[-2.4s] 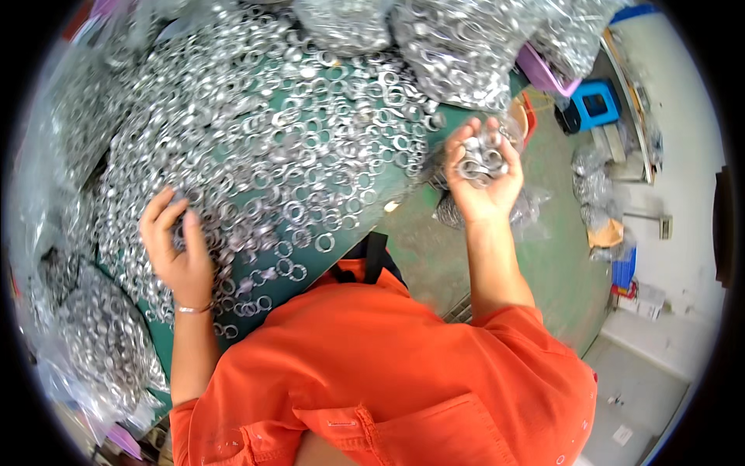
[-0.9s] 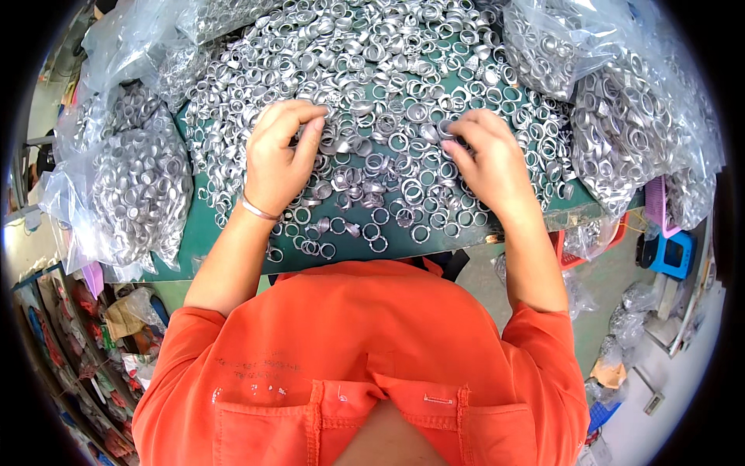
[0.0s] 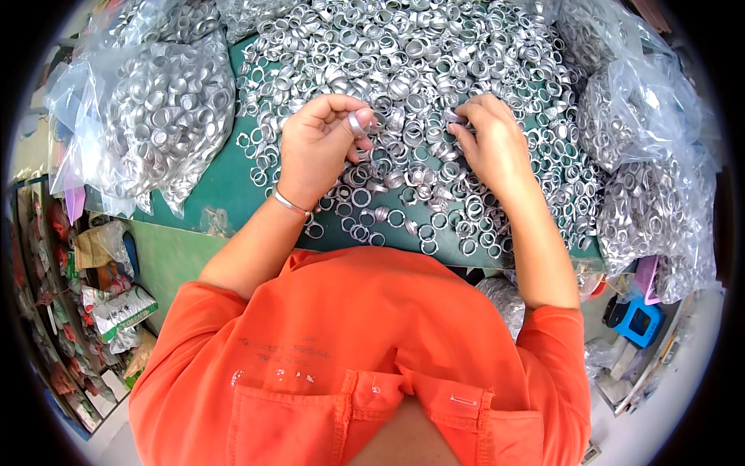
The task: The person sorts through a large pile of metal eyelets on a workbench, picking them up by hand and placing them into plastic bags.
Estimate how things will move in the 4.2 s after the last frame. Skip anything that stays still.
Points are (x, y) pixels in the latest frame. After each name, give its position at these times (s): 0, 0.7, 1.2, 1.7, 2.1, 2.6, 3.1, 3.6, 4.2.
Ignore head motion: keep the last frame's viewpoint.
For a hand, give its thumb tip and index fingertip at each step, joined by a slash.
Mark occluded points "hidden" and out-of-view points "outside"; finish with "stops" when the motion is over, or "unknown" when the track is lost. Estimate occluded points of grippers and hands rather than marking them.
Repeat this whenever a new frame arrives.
silver metal ring: (355, 123) (364, 104) outside hidden hidden hidden hidden hidden hidden
silver metal ring: hidden hidden hidden hidden (451, 135) (444, 126) (438, 117) (431, 124) (458, 136)
silver metal ring: hidden hidden hidden hidden hidden (362, 76) (400, 79) hidden hidden
left hand: (364, 117)/(364, 112) (372, 110)/(374, 99) outside outside (346, 32)/(341, 22) (361, 76)/(367, 67) (392, 78)/(393, 71) unknown
right hand: (463, 125)/(467, 119) (422, 116)/(408, 106) (476, 122)/(459, 105) (479, 94)/(431, 99) (459, 116)/(443, 116) (424, 103)/(420, 98) (418, 127)/(424, 111) (424, 130)/(421, 117) (460, 127)/(453, 118)

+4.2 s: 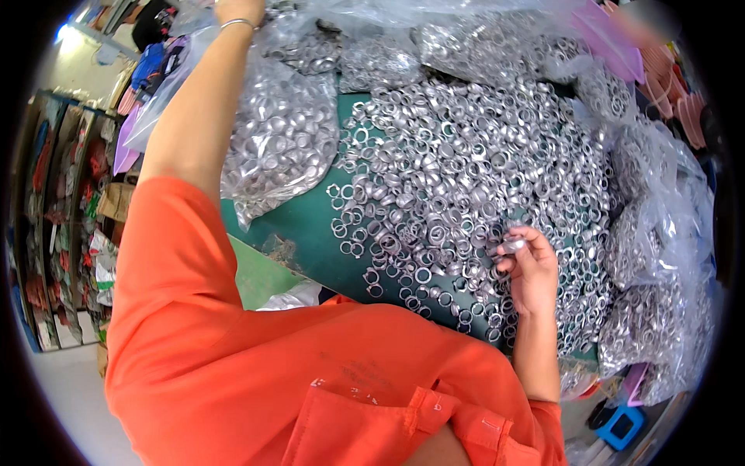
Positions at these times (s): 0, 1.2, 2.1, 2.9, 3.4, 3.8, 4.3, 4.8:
silver metal ring: (513, 245) (507, 225) (550, 210) (541, 231) (556, 248) (568, 271) hidden hidden
left hand: outside (480, 205)/(484, 213) (460, 205)/(469, 183) (381, 57)/(379, 39) outside (459, 258)/(486, 223) (458, 245)/(483, 221) (460, 262)/(484, 223)
right hand: (517, 238)/(513, 229) (484, 227)/(495, 198) (526, 202)/(530, 196) (524, 231)/(536, 218) (582, 235)/(555, 227) (583, 255)/(574, 259) unknown

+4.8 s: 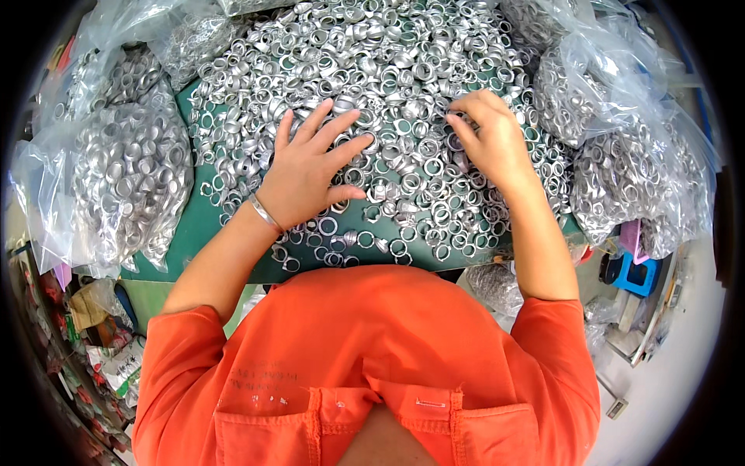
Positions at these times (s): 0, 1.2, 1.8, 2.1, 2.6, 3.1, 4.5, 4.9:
small bunch of metal rings: hidden (502, 154) (518, 160) hidden hidden hidden hidden (399, 175)
left hand: (361, 194)/(366, 139) (410, 105)/(409, 104) (434, 189)/(428, 180) (427, 161)/(422, 157) (397, 159)/(399, 153) (384, 157)/(377, 151) (323, 197)/(321, 190) (342, 170)/(346, 157)
right hand: (454, 120)/(458, 109) (476, 149)/(474, 147) (526, 145)/(523, 141) (460, 175)/(461, 169) (453, 151)/(451, 149) (426, 184)/(423, 174) (371, 172)/(383, 167) (388, 184)/(390, 176)

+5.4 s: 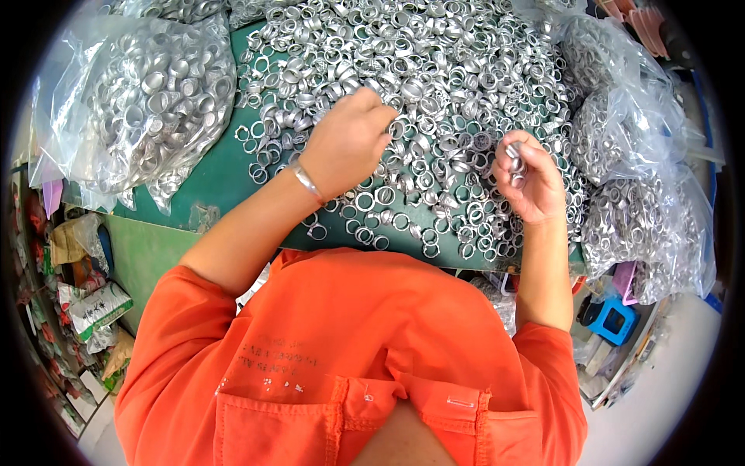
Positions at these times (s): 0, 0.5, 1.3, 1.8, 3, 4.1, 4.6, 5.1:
small bunch of metal rings: (514, 163) (523, 82) outside outside hidden hidden hidden hidden
left hand: (387, 133)/(396, 117) (391, 98)/(402, 83) (376, 111)/(357, 73) (377, 110)/(358, 74) (346, 18)/(350, 9) (387, 45)/(386, 38) (328, 11)/(328, 17) (342, 125)/(348, 115)
right hand: (512, 151)/(498, 132) (438, 104)/(426, 127) outside outside outside (386, 49)/(391, 56) (374, 66)/(375, 68) (404, 126)/(398, 121)

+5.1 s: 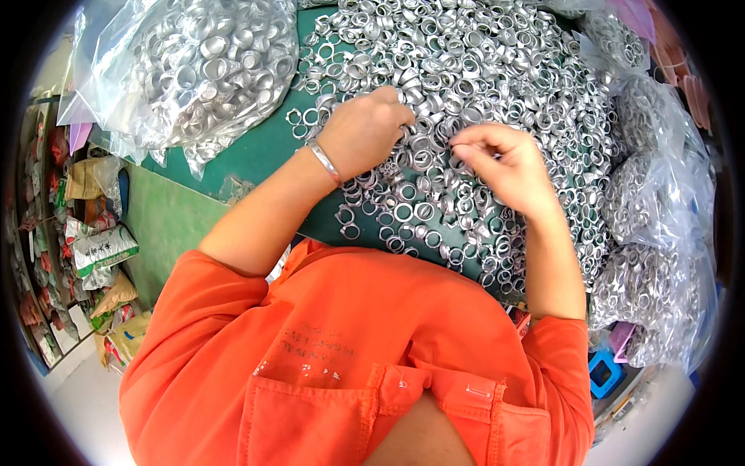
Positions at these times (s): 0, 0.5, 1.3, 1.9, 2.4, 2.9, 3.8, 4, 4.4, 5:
small bunch of metal rings: hidden hidden hidden (497, 76) (540, 105) (538, 155) (545, 216) (531, 217) (496, 218) (431, 221)
left hand: (398, 132)/(406, 123) (430, 154)/(444, 129) (377, 104)/(378, 73) (443, 67)/(443, 63) (472, 78)/(459, 71) (470, 70)/(468, 67) (480, 164)/(487, 159) (496, 164)/(500, 163) (492, 160)/(490, 152) (414, 184)/(423, 176)
right hand: (460, 149)/(456, 142) (453, 123)/(421, 142) (631, 31)/(630, 30) (502, 76)/(498, 66) (538, 103)/(536, 91) (540, 156)/(540, 144) (554, 216)/(555, 196) (532, 199)/(530, 191) (512, 162)/(515, 164) (424, 179)/(407, 181)

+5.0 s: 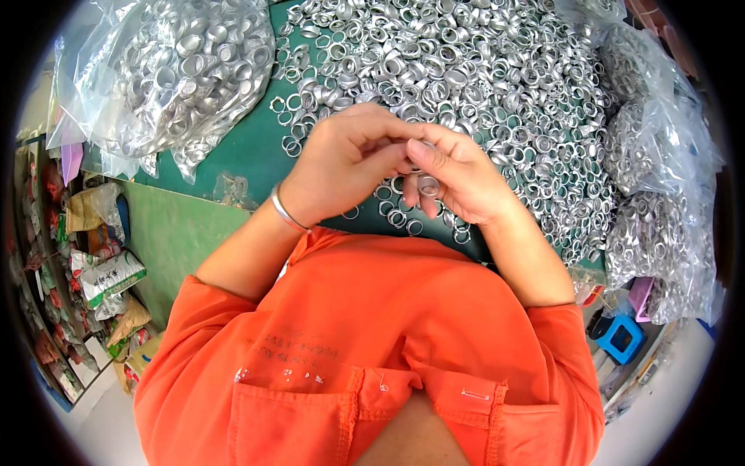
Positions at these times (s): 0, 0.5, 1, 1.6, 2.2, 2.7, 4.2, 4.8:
small bunch of metal rings: (428, 185) (462, 164) (493, 144) (481, 159) (469, 174) (454, 166) (454, 140) hidden
square-faced metal ring: hidden hidden (455, 128) (341, 119) (246, 164) stops
square-faced metal ring: hidden hidden hidden hidden (398, 190) (238, 158) (201, 166) (201, 166)
silver metal ring: hidden hidden hidden hidden hidden hidden (345, 133) (272, 142)
left hand: (404, 149)/(412, 139) (441, 115)/(440, 110) (446, 127)/(449, 123) (345, 118)/(348, 106) (397, 189)/(400, 155) (260, 146)/(261, 137) (341, 126)/(350, 117) (266, 140)/(267, 129)
right hand: (414, 142)/(397, 149) (468, 136)/(469, 120) (461, 147)/(462, 117) (462, 174)/(471, 173) (433, 182)/(431, 179) (425, 163)/(424, 156) (423, 143)/(429, 140) (412, 119)/(413, 110)

